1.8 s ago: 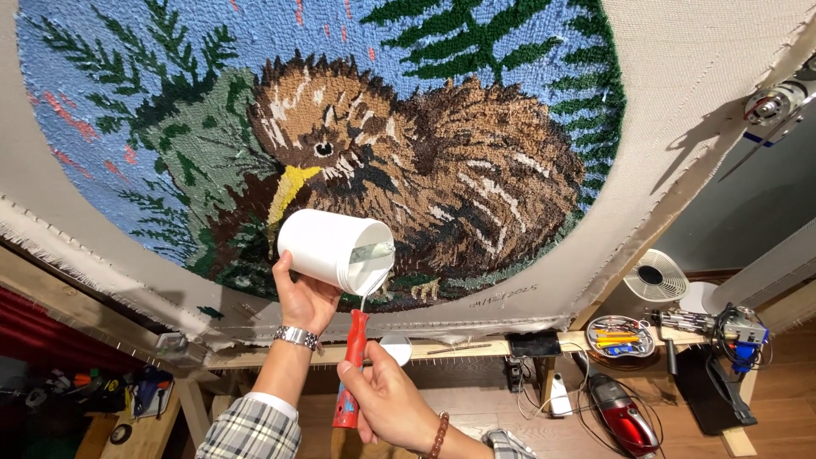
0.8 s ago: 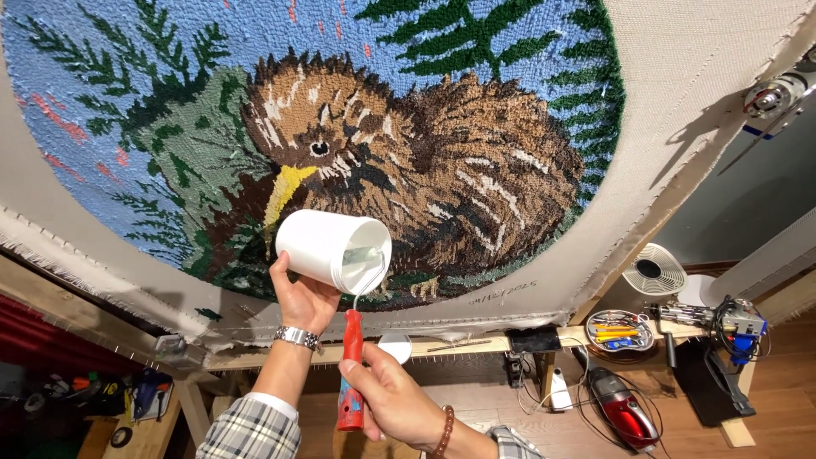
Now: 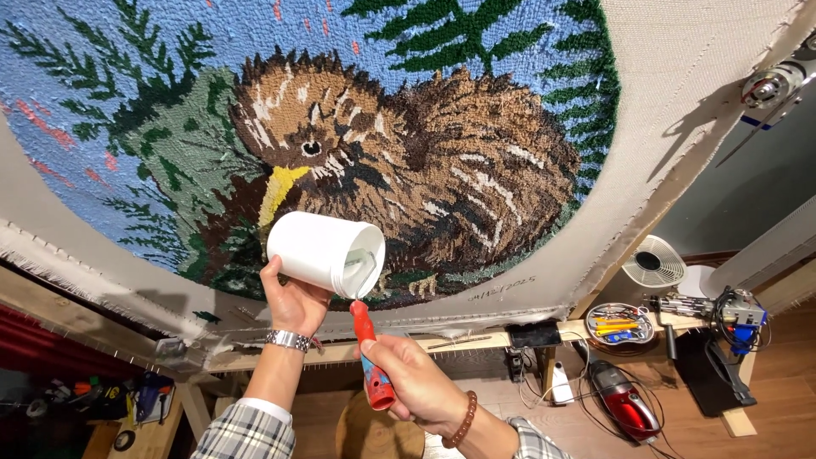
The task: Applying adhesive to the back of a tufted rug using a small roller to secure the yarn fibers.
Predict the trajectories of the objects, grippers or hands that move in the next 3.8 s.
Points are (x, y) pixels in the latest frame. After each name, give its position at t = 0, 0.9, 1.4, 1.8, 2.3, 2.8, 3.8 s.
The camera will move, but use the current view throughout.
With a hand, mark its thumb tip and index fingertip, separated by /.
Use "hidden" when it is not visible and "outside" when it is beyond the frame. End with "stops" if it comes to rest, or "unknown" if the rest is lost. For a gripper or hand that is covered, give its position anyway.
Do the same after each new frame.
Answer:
white plastic adhesive jar: (325, 254) (326, 254) (328, 261) (321, 261) (319, 263) (316, 253) (310, 248)
small red-handled paint roller: (360, 310) (359, 311) (356, 314) (351, 322) (343, 327) (353, 324) (407, 283)
left hand: (277, 260)/(311, 241) (280, 267)/(314, 250) (281, 268)/(317, 250) (272, 271)/(317, 259) (269, 268)/(314, 246) (265, 263)/(307, 247) (254, 260)/(298, 259)
right hand: (364, 343)/(349, 366) (360, 344)/(347, 363) (357, 346)/(352, 363) (351, 365)/(346, 370) (336, 374)/(336, 376) (347, 375)/(355, 376) (434, 313)/(435, 305)

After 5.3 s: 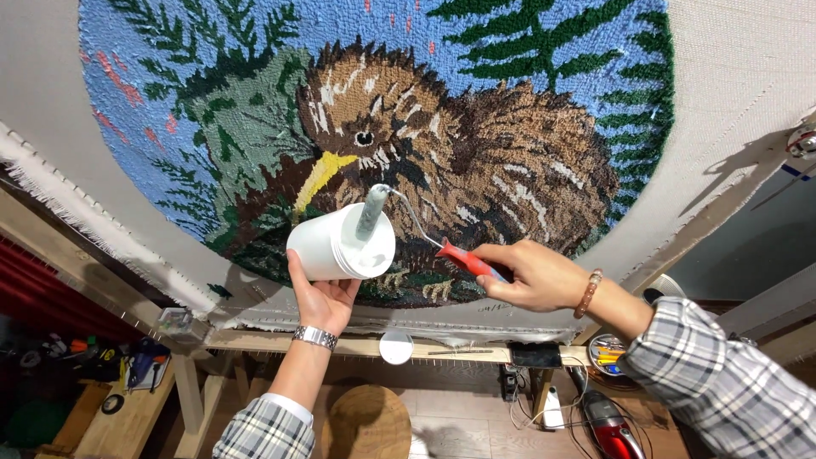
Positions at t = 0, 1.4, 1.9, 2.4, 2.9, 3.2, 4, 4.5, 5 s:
small red-handled paint roller: (449, 251) (436, 255) (435, 260) (436, 262) (433, 273) (436, 278) (431, 202) (434, 167) (439, 189)
right hand: (478, 280)/(476, 277) (476, 271)/(450, 288) (476, 276)/(453, 291) (479, 276)/(455, 294) (475, 298)/(468, 314) (474, 289)/(473, 321) (421, 241)/(431, 247) (433, 196)/(451, 202) (436, 216)/(452, 223)

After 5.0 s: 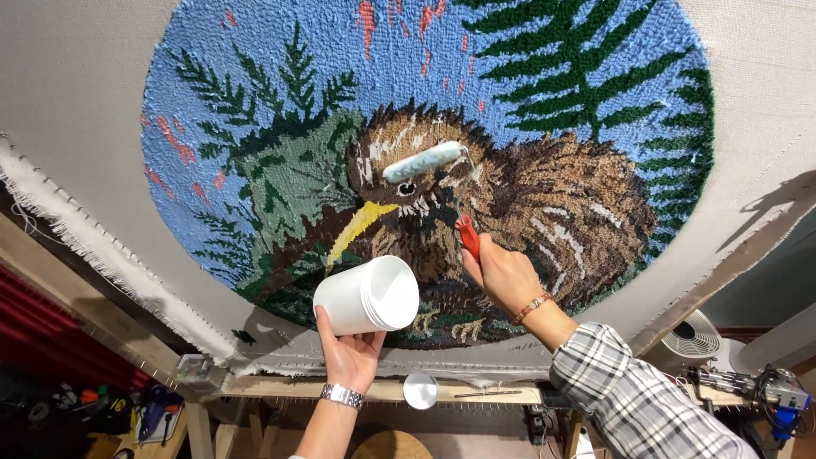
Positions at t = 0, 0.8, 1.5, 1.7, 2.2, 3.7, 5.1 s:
white plastic adhesive jar: (366, 296) (360, 304) (352, 314) (350, 316) (353, 318) (368, 313) (352, 306)
small red-handled paint roller: (465, 226) (460, 239) (455, 255) (459, 266) (464, 266) (479, 232) (471, 208)
left hand: (319, 310)/(349, 302) (312, 319)/(343, 308) (306, 334)/(336, 320) (304, 336)/(335, 321) (305, 339)/(334, 324) (321, 333)/(348, 317) (302, 317)/(337, 307)
right hand: (464, 253)/(479, 260) (460, 265)/(475, 272) (457, 279)/(473, 285) (463, 292)/(478, 297) (467, 290)/(484, 294) (475, 259)/(485, 266) (462, 231)/(470, 244)

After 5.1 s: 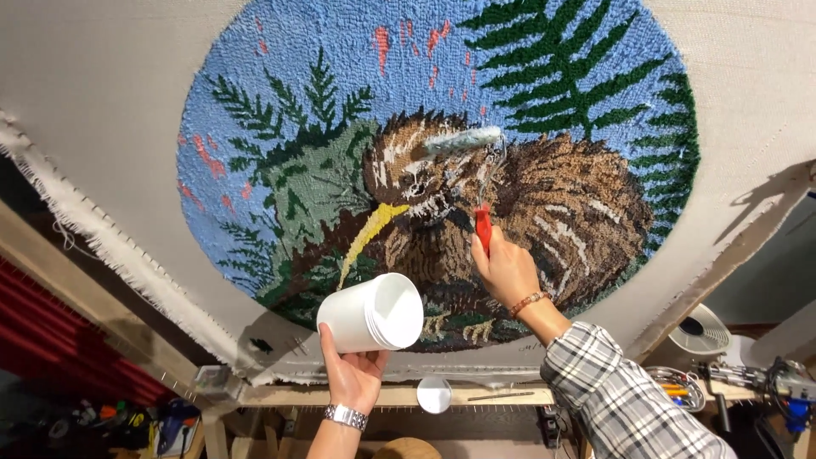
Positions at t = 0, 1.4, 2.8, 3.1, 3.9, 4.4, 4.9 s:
white plastic adhesive jar: (370, 315) (352, 316) (365, 317) (362, 316) (341, 320) (328, 319) (338, 317)
small red-handled paint roller: (482, 215) (467, 217) (436, 218) (466, 269) (436, 267) (439, 265) (453, 288)
left hand: (323, 327)/(355, 317) (303, 330)/(338, 320) (317, 325)/(353, 318) (314, 326)/(346, 318) (293, 331)/(325, 325) (280, 331)/(317, 325) (290, 327)/(325, 324)
right hand: (474, 238)/(483, 251) (465, 240)/(474, 254) (444, 245)/(466, 244) (464, 289)/(477, 300) (422, 284)/(419, 295) (422, 277)/(415, 294) (440, 304)/(438, 320)

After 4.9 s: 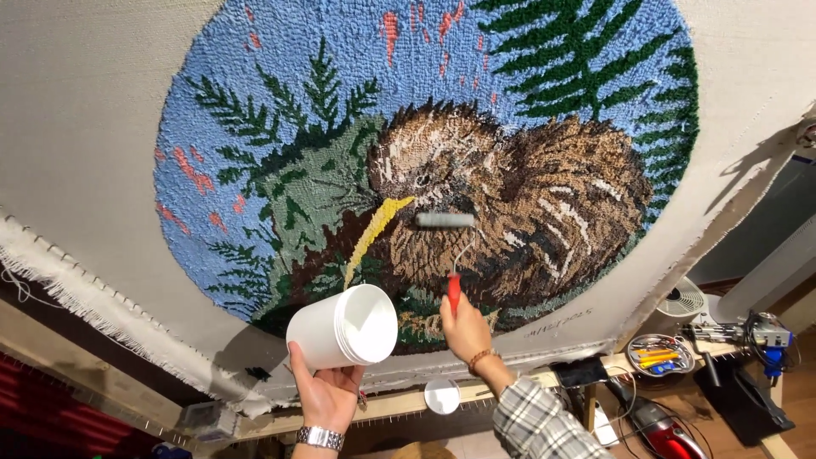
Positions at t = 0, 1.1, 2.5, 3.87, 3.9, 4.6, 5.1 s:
white plastic adhesive jar: (342, 328) (356, 325) (366, 319) (357, 325) stops
small red-handled paint roller: (454, 282) (480, 248) (482, 218) (481, 152) (484, 158) (457, 243) (445, 248)
left hand: (293, 345)/(327, 337) (310, 340)/(341, 332) (320, 332)/(346, 325) (308, 339)/(336, 328) (309, 339)/(337, 328) (312, 343)/(340, 334) (308, 344)/(333, 332)
right hand: (443, 300)/(443, 315) (472, 264)/(473, 276) (480, 236)/(489, 248) (487, 169)/(498, 188) (490, 175)/(499, 191) (453, 258)/(455, 283) (440, 263)/(443, 288)

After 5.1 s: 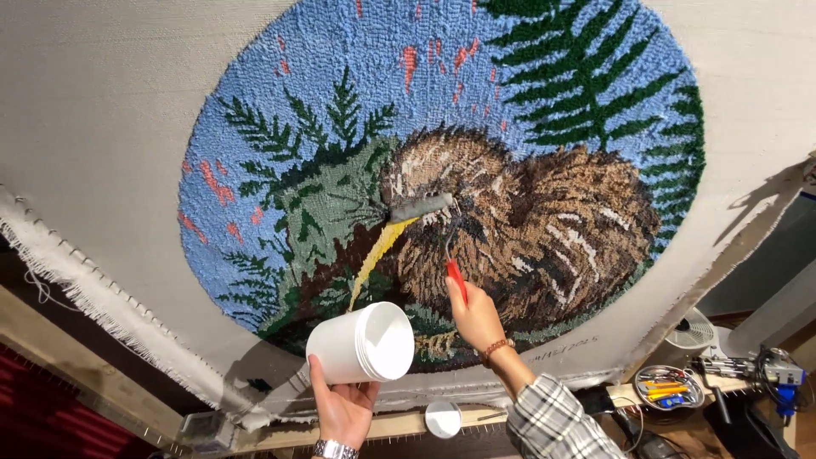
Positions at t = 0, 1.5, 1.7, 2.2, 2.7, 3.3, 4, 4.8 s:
white plastic adhesive jar: (360, 344) (333, 355) (333, 355) (330, 357) (333, 361) (334, 358) (346, 356) (345, 353)
small red-handled paint roller: (453, 268) (430, 292) (427, 243) (449, 303) (471, 296) (505, 273) (502, 299) (481, 251)
left hand: (313, 358)/(338, 347) (283, 374)/(314, 363) (282, 375)/(312, 364) (280, 376)/(313, 365) (283, 379)/(315, 366) (285, 373)/(318, 366) (298, 368)/(331, 367) (297, 360)/(327, 368)
right hand: (448, 283)/(450, 307) (425, 301)/(425, 327) (422, 253)/(413, 278) (446, 312)/(444, 338) (468, 307)/(466, 330) (503, 283)/(496, 294) (499, 307)/(491, 331) (475, 255)/(456, 285)

